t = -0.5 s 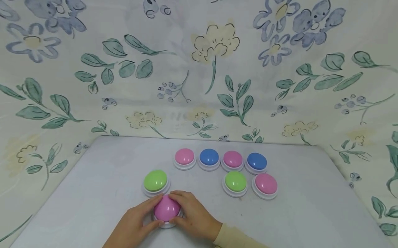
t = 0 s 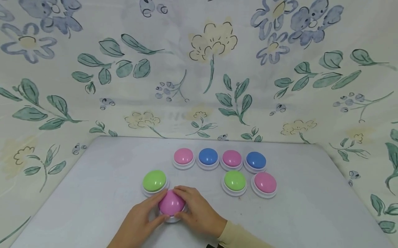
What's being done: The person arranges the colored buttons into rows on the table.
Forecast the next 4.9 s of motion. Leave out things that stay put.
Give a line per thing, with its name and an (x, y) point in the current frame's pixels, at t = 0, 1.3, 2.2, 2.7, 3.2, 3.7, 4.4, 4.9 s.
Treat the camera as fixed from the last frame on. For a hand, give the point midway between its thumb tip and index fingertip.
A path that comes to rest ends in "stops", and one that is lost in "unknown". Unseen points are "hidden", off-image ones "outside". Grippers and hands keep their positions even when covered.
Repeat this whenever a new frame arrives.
pink button with white base: (172, 205) (191, 185) (203, 179) (207, 179) stops
left hand: (160, 201) (178, 183) (190, 176) (194, 176) (194, 176) (194, 177) (175, 166) (158, 165)
right hand: (165, 200) (184, 182) (194, 175) (198, 175) (199, 175) (198, 175) (188, 176) (177, 176)

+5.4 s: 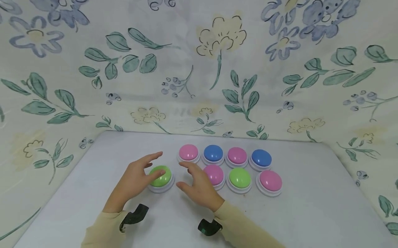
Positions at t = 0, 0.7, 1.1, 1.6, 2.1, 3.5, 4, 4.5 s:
green button with white base: (160, 178) (160, 178) (160, 178) (160, 178) (160, 177) (163, 175) (167, 173) (172, 173)
left hand: (155, 161) (146, 164) (145, 168) (147, 173) (148, 174) (151, 171) (155, 170) (160, 170)
right hand: (169, 171) (158, 172) (156, 173) (156, 175) (156, 175) (159, 171) (163, 170) (167, 169)

